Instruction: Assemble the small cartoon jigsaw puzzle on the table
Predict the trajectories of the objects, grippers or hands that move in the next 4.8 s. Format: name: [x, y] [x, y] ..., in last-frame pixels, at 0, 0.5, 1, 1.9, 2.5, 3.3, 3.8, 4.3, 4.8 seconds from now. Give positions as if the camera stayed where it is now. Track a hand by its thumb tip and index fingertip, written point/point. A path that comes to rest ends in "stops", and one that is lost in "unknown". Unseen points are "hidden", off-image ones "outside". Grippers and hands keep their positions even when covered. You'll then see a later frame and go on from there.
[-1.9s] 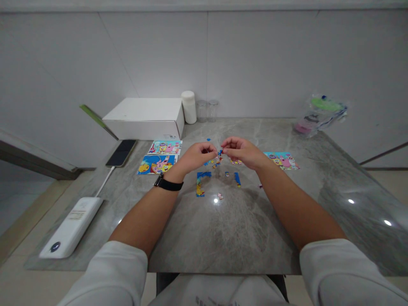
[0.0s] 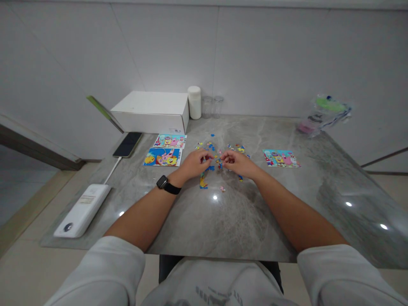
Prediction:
pink and blue puzzle piece: [221, 162] [221, 165] [221, 163] [231, 190] [230, 187] [216, 189] [219, 188] stops
left hand: [210, 161]/[213, 160] [218, 168]/[217, 169] [219, 167]/[217, 169] [222, 204]/[225, 197] [220, 203]/[224, 196] [201, 191]/[203, 190] [204, 192]/[207, 190] [209, 192]/[211, 191] [215, 165]/[216, 164]
right hand: [222, 166]/[221, 161] [221, 165]/[220, 162] [224, 165]/[221, 161] [235, 192]/[231, 190] [232, 186]/[232, 188] [218, 192]/[220, 192] [220, 193]/[222, 193] [233, 186]/[231, 184] [244, 160]/[241, 158]

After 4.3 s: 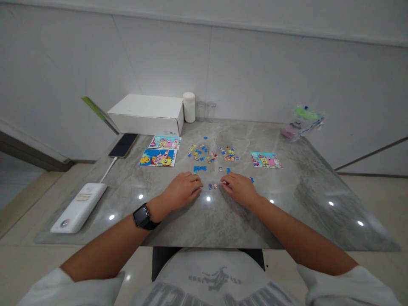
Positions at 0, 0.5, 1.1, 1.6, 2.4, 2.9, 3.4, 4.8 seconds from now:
blue puzzle edge piece: hidden hidden [225, 151] [219, 147] [211, 151] [212, 159] [207, 168] [207, 169]
left hand: [201, 190]/[202, 189] [207, 165]/[207, 164] [205, 143]/[205, 141] [216, 146]/[214, 147] [210, 147]/[208, 151] [199, 146]/[199, 146] [203, 165]/[201, 165] [190, 145]/[189, 144]
right hand: [223, 184]/[221, 183] [233, 161]/[230, 160] [226, 153]/[225, 153] [219, 148]/[220, 147] [214, 153]/[212, 150] [214, 160]/[211, 158] [210, 170]/[208, 167] [228, 158]/[226, 155]

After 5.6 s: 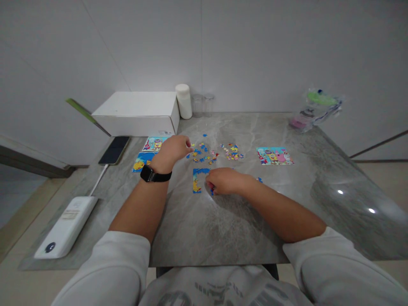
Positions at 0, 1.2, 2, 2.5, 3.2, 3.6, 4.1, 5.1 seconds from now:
dark blue patterned puzzle piece: [212, 190] [213, 169] [229, 153] hidden hidden hidden hidden hidden
solid blue puzzle piece: [205, 135] [205, 135] [205, 135] [205, 135] [204, 134] [208, 139] [220, 148] [222, 169]
left hand: [191, 150]/[189, 148] [192, 148]/[192, 145] [195, 150]/[197, 150] [195, 148]/[201, 148] [187, 138]/[190, 137] [194, 139]/[196, 137] [221, 154]/[220, 149] [217, 171]/[219, 168]
right hand: [216, 193]/[212, 190] [215, 173]/[215, 171] [231, 158]/[227, 155] [239, 150]/[235, 148] [207, 135]/[204, 133] [210, 141]/[210, 140] [220, 149]/[222, 147] [232, 161]/[230, 160]

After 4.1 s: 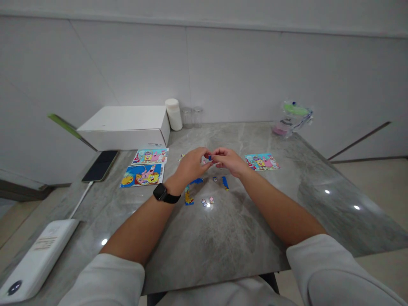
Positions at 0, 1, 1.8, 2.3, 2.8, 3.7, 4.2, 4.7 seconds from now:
solid blue puzzle piece: [210, 158] [213, 178] stops
multicolored puzzle piece: hidden hidden hidden hidden [231, 156] [217, 157] stops
left hand: [211, 163]/[210, 158] [209, 181]/[211, 177] [208, 179]/[212, 181] [198, 161]/[202, 159] [198, 157]/[200, 156] [212, 161]/[211, 160] [214, 159]/[212, 162] [215, 160]/[212, 163]
right hand: [210, 158]/[212, 156] [223, 169]/[221, 169] [218, 180]/[215, 179] [232, 160]/[228, 159] [233, 158]/[229, 155] [219, 160]/[218, 159] [215, 157]/[215, 153] [215, 162]/[216, 155]

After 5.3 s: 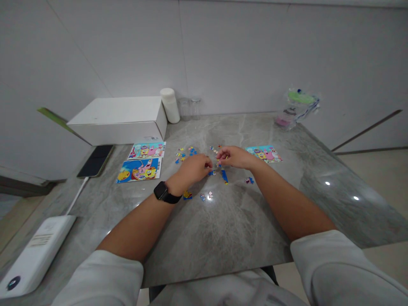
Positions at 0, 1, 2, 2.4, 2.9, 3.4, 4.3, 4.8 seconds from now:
left hand: [210, 169]/[211, 169] [213, 174]/[215, 172] [214, 174]/[218, 175] [215, 174]/[217, 175] [215, 173]/[216, 176] [215, 173]/[215, 175] [214, 174]/[216, 175] [191, 157]/[192, 156]
right hand: [219, 164]/[218, 160] [219, 170]/[216, 169] [227, 173]/[225, 172] [226, 172]/[224, 172] [224, 174]/[224, 173] [222, 172]/[224, 172] stops

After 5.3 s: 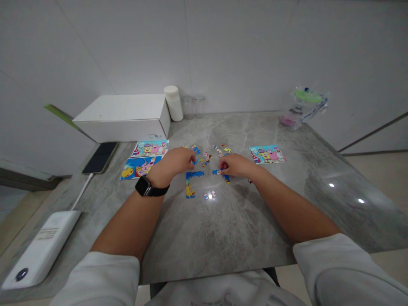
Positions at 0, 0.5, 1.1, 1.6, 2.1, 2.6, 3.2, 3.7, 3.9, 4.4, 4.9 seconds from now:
multicolored puzzle piece: [222, 167] [219, 167] [225, 146] hidden hidden hidden hidden hidden hidden hidden hidden
blue patterned puzzle piece: hidden hidden hidden hidden hidden hidden [229, 153] [217, 148] [209, 152] [206, 152] [206, 156]
left hand: [192, 166]/[193, 163] [186, 157]/[186, 154] [181, 152]/[181, 150] [191, 157]/[192, 156] [191, 155]/[192, 155] [191, 155]/[191, 155] [192, 154]/[192, 154] [202, 152]/[202, 152] [207, 151]/[204, 152] [204, 149]/[202, 154] [206, 151]/[201, 157]
right hand: [221, 173]/[221, 170] [218, 174]/[218, 171] [226, 150]/[225, 149] [239, 151]/[236, 150] [232, 155]/[230, 155] [240, 152]/[238, 151] [232, 157]/[229, 156] [218, 149]/[217, 145] [209, 153]/[209, 147] [207, 149]/[207, 147] [208, 158]/[206, 150]

